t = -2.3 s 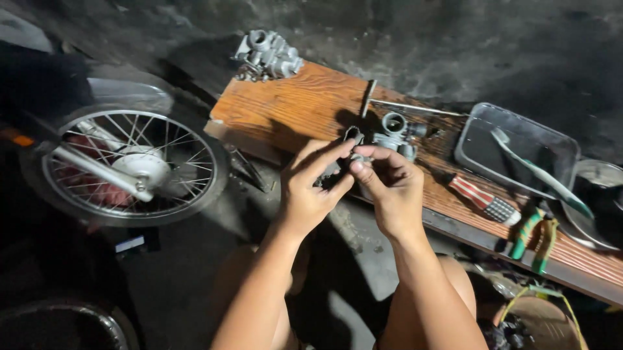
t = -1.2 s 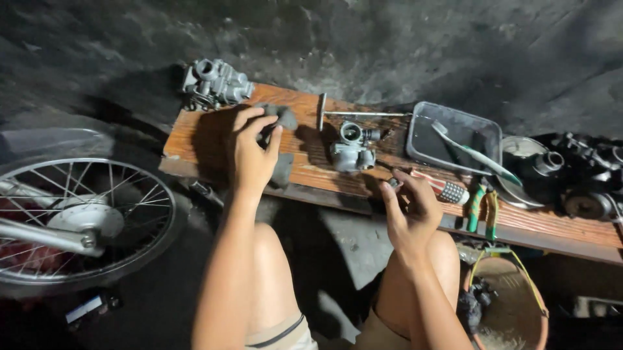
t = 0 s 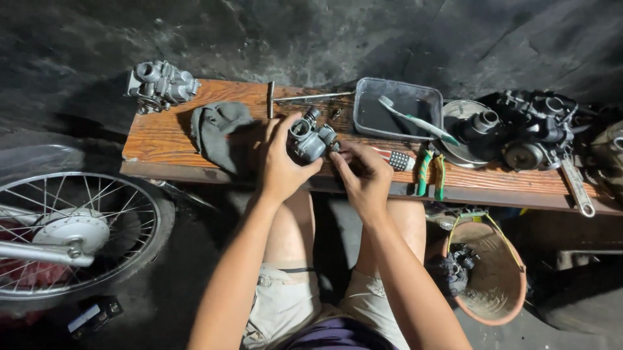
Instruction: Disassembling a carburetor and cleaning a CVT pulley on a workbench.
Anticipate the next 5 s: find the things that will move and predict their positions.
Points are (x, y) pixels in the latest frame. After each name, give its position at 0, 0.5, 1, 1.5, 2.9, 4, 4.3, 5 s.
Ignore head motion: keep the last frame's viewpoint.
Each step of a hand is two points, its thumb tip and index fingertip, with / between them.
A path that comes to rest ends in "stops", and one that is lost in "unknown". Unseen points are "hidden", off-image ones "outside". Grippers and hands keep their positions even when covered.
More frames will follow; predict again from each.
right hand: (332, 153)/(339, 145) (329, 145)/(339, 140) (332, 144)/(340, 142) (334, 143)/(340, 137) (333, 144)/(339, 140) (332, 145)/(336, 136) (334, 144)/(337, 142) (338, 143)/(327, 160)

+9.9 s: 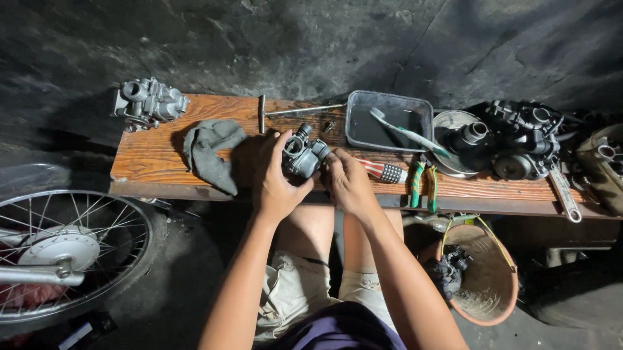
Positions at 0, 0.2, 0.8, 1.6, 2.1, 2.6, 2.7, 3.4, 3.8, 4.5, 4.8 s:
grey cloth rag: (210, 152) (210, 152) (210, 152) (210, 152) (210, 152) (210, 152) (210, 152) (210, 152) (210, 152) (245, 134) (243, 142)
left hand: (320, 176)/(292, 133) (322, 176)/(293, 131) (322, 175)/(295, 133) (321, 176)/(295, 132) (320, 174)/(292, 129) (320, 174)/(294, 130) (320, 175)/(293, 130) (320, 177)/(290, 127) (300, 170)/(274, 144) (289, 164)/(267, 138) (316, 175)/(281, 134)
right hand: (331, 156)/(325, 174) (331, 157)/(325, 175) (330, 152)/(332, 167) (330, 155)/(327, 170) (327, 161)/(330, 166) (326, 159)/(333, 162) (326, 158)/(333, 163) (336, 160)/(334, 184) (337, 166)/(332, 184) (335, 167)/(338, 146) (328, 163)/(330, 146)

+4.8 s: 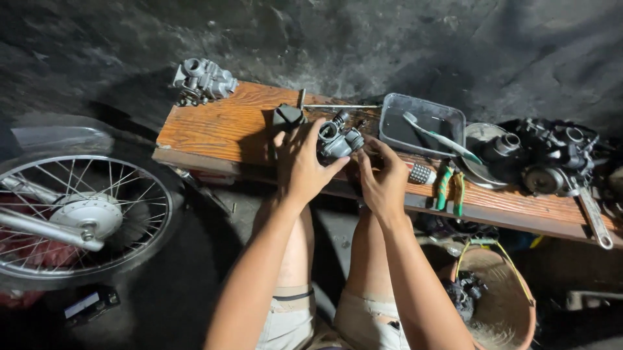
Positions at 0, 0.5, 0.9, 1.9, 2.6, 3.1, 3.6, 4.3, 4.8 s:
grey cloth rag: (287, 119) (287, 119) (287, 119) (287, 119) (304, 128) (310, 126) (307, 83) (321, 98) (321, 98)
small silver carburetor: (338, 138) (224, 129) (179, 120) (186, 116) stops
round metal CVT pulley: (491, 155) (491, 155) (491, 155) (491, 155) (491, 155) (491, 155) (491, 155) (491, 155) (506, 154)
left hand: (350, 161)/(324, 117) (246, 142)/(200, 115) (198, 130)/(146, 106) (377, 142)/(382, 116) (301, 141)/(299, 115) (313, 135)/(298, 104) (309, 79)/(313, 74) (456, 126)/(465, 111) (517, 158)/(514, 147)
right hand: (362, 152)/(366, 137) (252, 154)/(251, 120) (196, 147)/(200, 115) (369, 135)/(366, 124) (406, 150)/(404, 140) (311, 144)/(312, 126) (357, 125)/(356, 111) (478, 136)/(489, 122) (538, 163)/(614, 150)

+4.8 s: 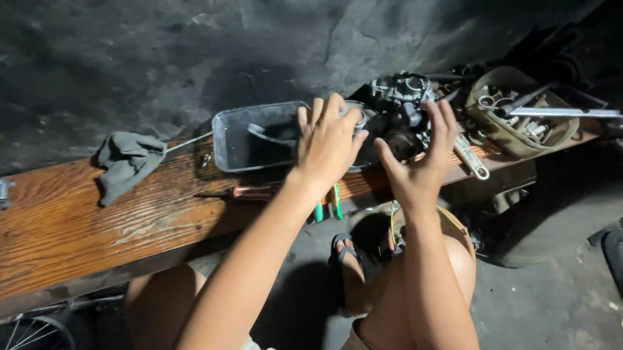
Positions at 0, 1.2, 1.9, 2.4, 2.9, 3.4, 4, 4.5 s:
round metal CVT pulley: (358, 131) (356, 132) (378, 137) (377, 115) (216, 160) (155, 205) (162, 195) (168, 207)
dark metal pulley sleeve: (356, 119) (357, 122) (377, 123) (373, 100) (187, 156) (128, 210) (136, 194) (139, 204)
large black and silver carburetor: (407, 112) (428, 111) (433, 107) (437, 113) (408, 114) (399, 117) stops
left hand: (364, 135)/(356, 125) (368, 117)/(359, 112) (382, 117)/(382, 117) (383, 92)/(370, 100) (186, 149)/(183, 157) (135, 206)/(133, 218) (153, 192)/(142, 197) (159, 203)/(150, 210)
right hand: (378, 139)/(431, 103) (424, 136)/(471, 97) (445, 130)/(484, 97) (419, 134)/(460, 105) (372, 150)/(396, 123) (322, 161)/(323, 146) (205, 191)/(202, 191) (179, 200)/(175, 199)

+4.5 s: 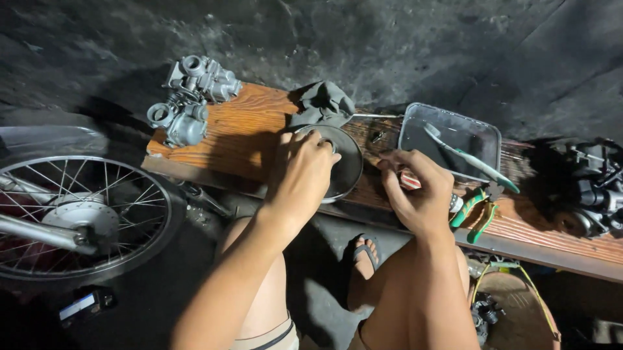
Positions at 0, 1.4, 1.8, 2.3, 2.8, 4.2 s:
round metal CVT pulley: (331, 162) (335, 151) (339, 150) (333, 152) (336, 150) (327, 154)
dark metal pulley sleeve: (326, 150) (332, 137) (337, 134) (339, 133) (353, 122) (425, 136)
left hand: (342, 157)/(327, 158) (356, 147)/(340, 118) (362, 146)/(338, 115) (312, 118)/(332, 112) (320, 126)/(327, 109) (278, 127)/(301, 122)
right hand: (384, 164)/(383, 162) (390, 152)/(390, 149) (391, 163)/(390, 153) (321, 141)/(345, 114) (335, 135)/(352, 105) (329, 149)/(331, 123)

